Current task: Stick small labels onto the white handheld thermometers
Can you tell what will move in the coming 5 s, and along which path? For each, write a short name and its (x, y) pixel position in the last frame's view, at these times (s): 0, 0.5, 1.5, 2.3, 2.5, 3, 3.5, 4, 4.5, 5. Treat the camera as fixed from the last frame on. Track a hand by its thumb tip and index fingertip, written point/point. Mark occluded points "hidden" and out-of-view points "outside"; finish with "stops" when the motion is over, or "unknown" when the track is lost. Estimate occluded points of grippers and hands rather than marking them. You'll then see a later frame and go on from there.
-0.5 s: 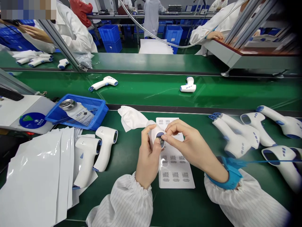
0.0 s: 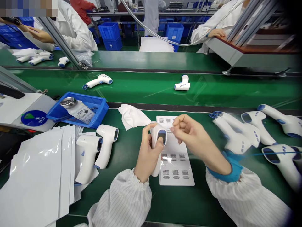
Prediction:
white handheld thermometer with blue trim: (158, 144) (161, 145) (126, 75) stops
white handheld thermometer with blue trim: (184, 84) (184, 84) (165, 80) (159, 142) (161, 141) (162, 141) (158, 141) (162, 142) (164, 144) (165, 144)
small transparent printed label: hidden hidden hidden hidden hidden (184, 158) (165, 137) (164, 134) (166, 135) (166, 136)
left hand: (162, 137)/(156, 125) (170, 151)/(158, 124) (150, 134)/(147, 123) (169, 136)/(156, 121) (169, 136)/(157, 121) (172, 136)/(158, 120) (168, 137)/(156, 118) (168, 143)/(161, 119) (169, 148)/(162, 121) (170, 148)/(163, 121)
right hand: (169, 130)/(173, 129) (162, 128)/(159, 124) (162, 84)/(165, 79) (179, 127)/(176, 128) (177, 126)/(176, 129) (182, 156)/(188, 159) (166, 139)/(170, 141) (166, 133)/(167, 135) (167, 129)/(168, 132) (168, 128)/(170, 131)

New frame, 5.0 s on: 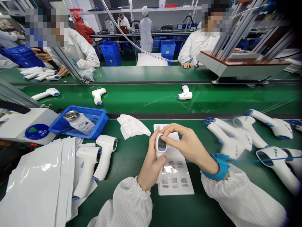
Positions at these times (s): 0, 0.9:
left hand: (167, 155)/(159, 129) (163, 145)/(157, 129)
right hand: (163, 136)/(164, 139) (160, 140)/(160, 134)

